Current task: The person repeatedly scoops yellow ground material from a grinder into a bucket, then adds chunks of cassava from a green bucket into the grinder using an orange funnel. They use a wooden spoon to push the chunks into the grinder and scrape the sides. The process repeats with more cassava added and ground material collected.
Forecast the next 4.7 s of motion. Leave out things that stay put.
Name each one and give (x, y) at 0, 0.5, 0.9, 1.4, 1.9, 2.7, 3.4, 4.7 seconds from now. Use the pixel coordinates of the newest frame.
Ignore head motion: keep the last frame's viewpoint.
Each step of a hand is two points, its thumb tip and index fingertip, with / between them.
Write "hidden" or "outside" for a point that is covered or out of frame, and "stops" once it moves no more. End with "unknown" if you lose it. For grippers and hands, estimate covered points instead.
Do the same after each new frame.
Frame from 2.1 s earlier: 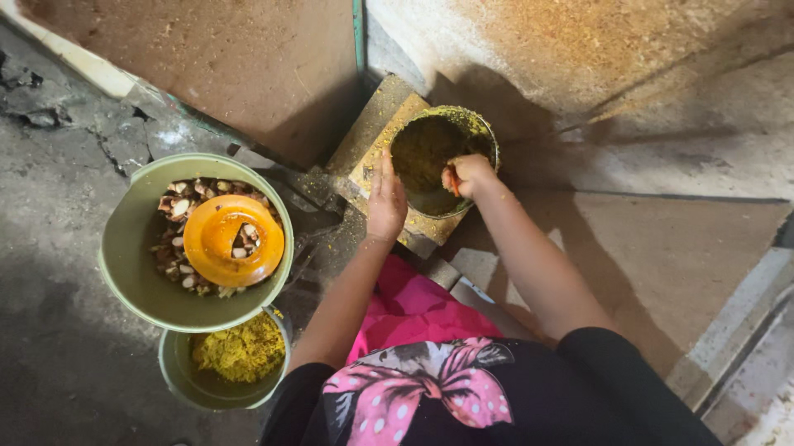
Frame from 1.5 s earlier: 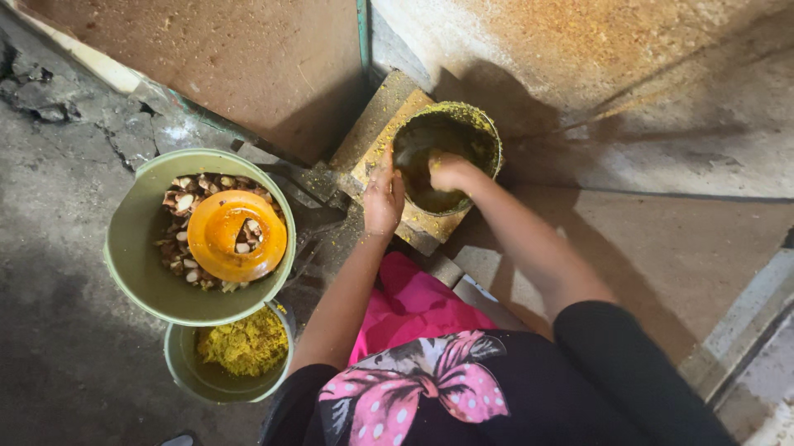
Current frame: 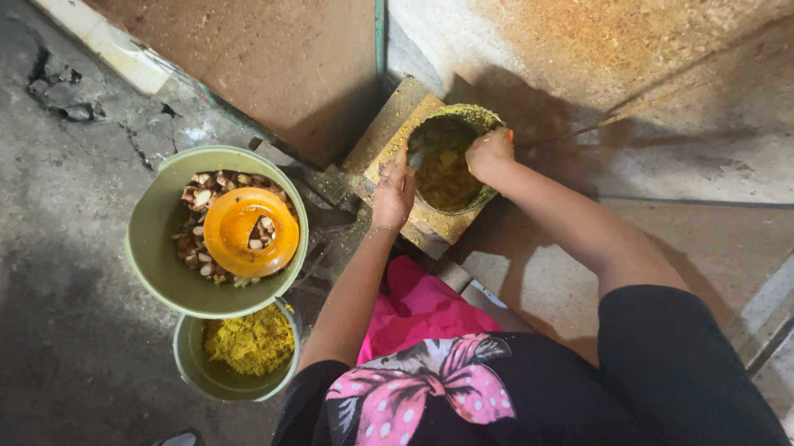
orange plastic spoon: (506, 136) (499, 142) (473, 150) (439, 161) (439, 161) (437, 161) (489, 154) (194, 332)
clump of yellow ground paste: hidden hidden hidden (424, 145) (453, 142) (419, 158) (468, 140) hidden
left hand: (411, 173)/(403, 143) (409, 173)/(401, 143) (411, 172)/(402, 140) (409, 170)/(402, 138) (411, 170)/(404, 139) (383, 159)/(382, 142) (287, 302)/(306, 287) (179, 394)/(195, 373)
right hand: (485, 165)/(483, 164) (476, 168)/(476, 167) (440, 189)/(438, 190) (435, 162)/(429, 163) (443, 154)/(442, 154) (434, 171)/(433, 165) (495, 165)/(492, 153) (234, 347)/(210, 321)

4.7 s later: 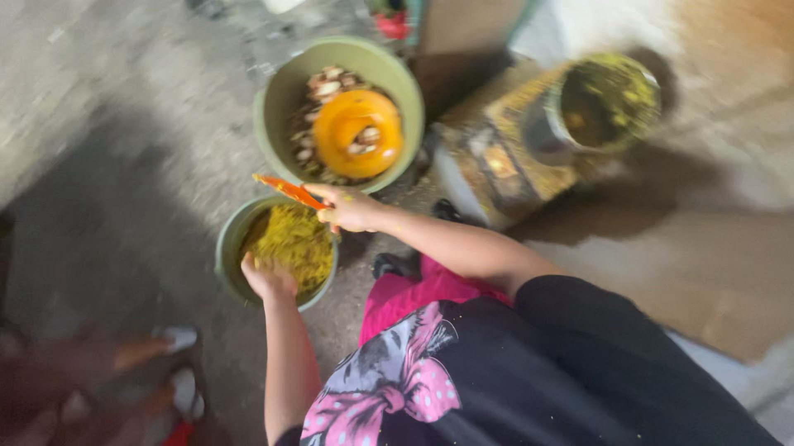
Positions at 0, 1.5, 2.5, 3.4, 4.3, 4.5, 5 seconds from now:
orange plastic spoon: (293, 192) hidden (599, 107) hidden hidden hidden (586, 125)
left hand: (243, 255)/(255, 248) (548, 156)/(552, 106) (549, 156)/(555, 101) (526, 132)/(547, 96) (525, 110)/(526, 92) (475, 105)/(492, 96) (372, 195)/(383, 187)
right hand: (322, 219)/(307, 189) (574, 118)/(572, 123) (575, 131)/(579, 135) (528, 131)/(524, 131) (539, 138)/(539, 141) (536, 149)/(537, 151) (598, 134)/(585, 131)

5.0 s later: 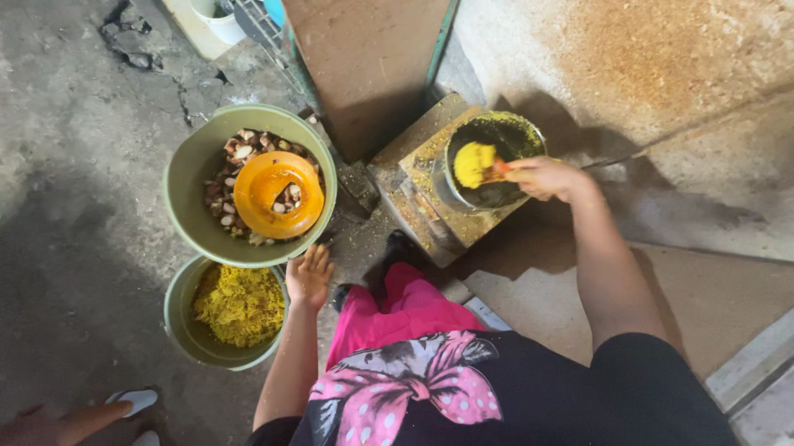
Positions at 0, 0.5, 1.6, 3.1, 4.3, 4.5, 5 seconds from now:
orange plastic spoon: (499, 168) (527, 155) (249, 248) (566, 198) (391, 184) (356, 203) (283, 241)
orange funnel: (278, 195) (278, 195) (278, 195) (492, 159) stops
clump of yellow ground paste: (473, 164) (513, 134) hidden hidden hidden hidden hidden
left hand: (299, 255)/(315, 241) (249, 294)/(267, 274) (218, 262)/(222, 252) (454, 163)/(441, 149) (384, 232)/(391, 224) (368, 222)/(375, 228) (289, 249)/(294, 258)
right hand: (510, 178)/(500, 173) (529, 167)/(528, 156) (271, 278)/(258, 256) (532, 216)/(543, 210) (395, 220)/(403, 217) (363, 244)/(369, 234) (425, 206)/(418, 201)

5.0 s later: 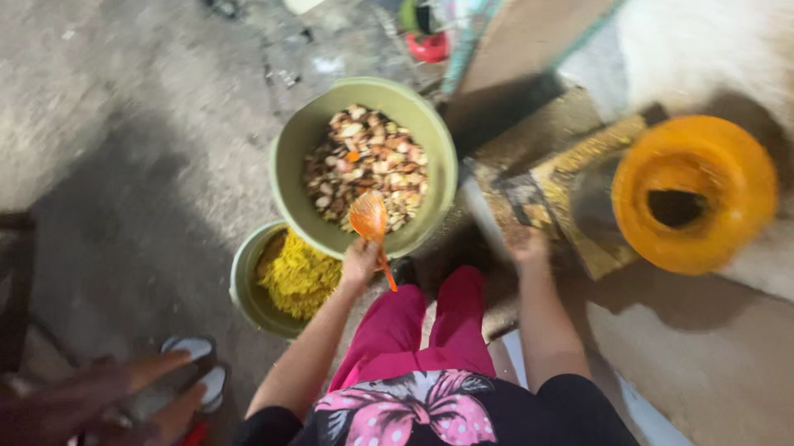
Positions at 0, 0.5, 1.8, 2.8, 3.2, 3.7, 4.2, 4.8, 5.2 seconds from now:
orange plastic spoon: (372, 230) (371, 228) (324, 183) stops
handful of cassava chunks: hidden hidden (371, 129) (356, 160) (342, 157) (538, 118) (692, 161) (686, 166) (678, 161)
left hand: (377, 239)/(379, 248) (362, 232)/(365, 220) (369, 113)/(368, 124) (344, 135)/(351, 136) (328, 141)/(333, 139) (523, 95)/(531, 97) (691, 158)/(683, 131) (679, 182)/(690, 136) (659, 181)/(680, 125)
right hand: (529, 215)/(522, 208) (541, 214)/(534, 207) (383, 115)/(370, 127) (370, 139)/(370, 140) (350, 144)/(351, 148) (548, 111)/(546, 116) (712, 159)/(715, 141) (694, 159)/(702, 128) (690, 159)/(707, 114)

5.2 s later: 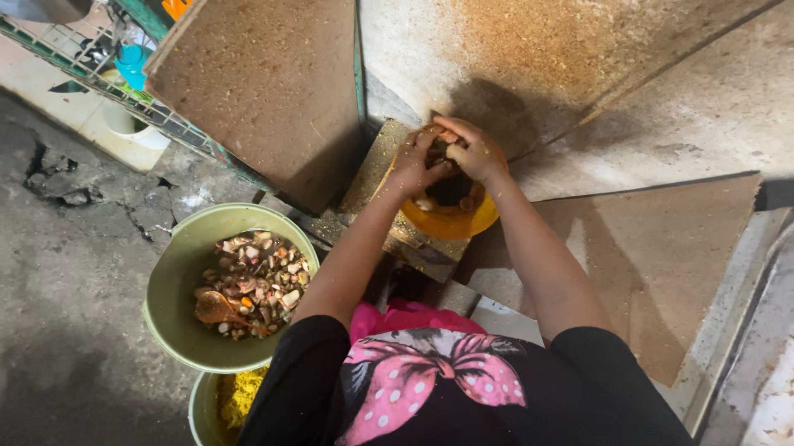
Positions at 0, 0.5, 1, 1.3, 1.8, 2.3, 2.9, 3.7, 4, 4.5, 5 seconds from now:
left hand: (450, 170)/(437, 128) (440, 167)/(433, 137) (435, 193)/(422, 140) (433, 201)/(427, 158) (420, 194)/(426, 163) (465, 231)/(455, 197) (441, 220)/(448, 195) (435, 219)/(445, 195) (436, 216)/(446, 190) stops
right hand: (451, 149)/(439, 117) (445, 145)/(444, 125) (441, 152)/(426, 131) (440, 167)/(430, 141) (469, 167)/(464, 142) (475, 207)/(478, 192) (462, 207)/(457, 198) (457, 213)/(458, 201) (457, 212)/(457, 200) (455, 174)/(440, 156) (467, 201)/(466, 188)

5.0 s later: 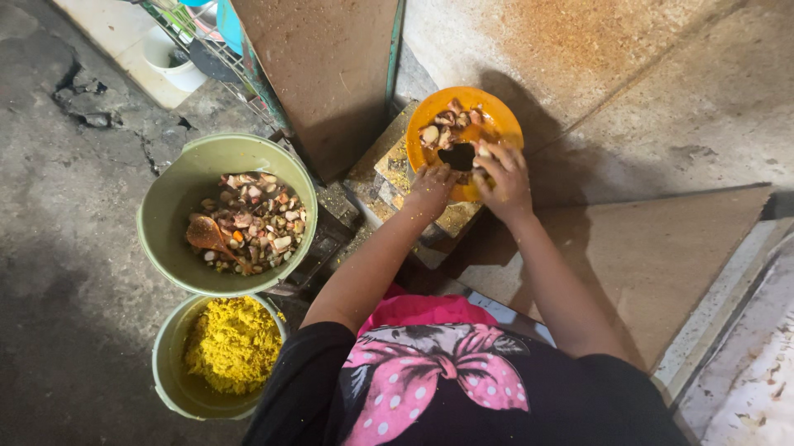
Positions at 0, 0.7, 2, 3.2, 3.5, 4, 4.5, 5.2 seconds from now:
orange plastic spoon: (211, 234) (211, 234) (211, 234) (211, 234) (211, 234) (211, 234) (211, 234) (222, 193)
handful of cassava chunks: (449, 125) (449, 125) (449, 125) (453, 146) (458, 142) hidden hidden hidden
left hand: (445, 191)/(457, 171) (442, 189)/(457, 166) (448, 187)/(461, 176) (470, 196)/(466, 186) (457, 195)/(465, 181) (292, 234)/(280, 220) (257, 255)/(257, 266) (237, 223)/(237, 209)
right hand: (477, 175)/(478, 161) (467, 173)/(478, 154) (481, 157)/(484, 145) (449, 156)/(450, 138) (452, 152)/(459, 121) (492, 164)/(495, 159) (347, 240)/(348, 232) (290, 255)/(309, 217)

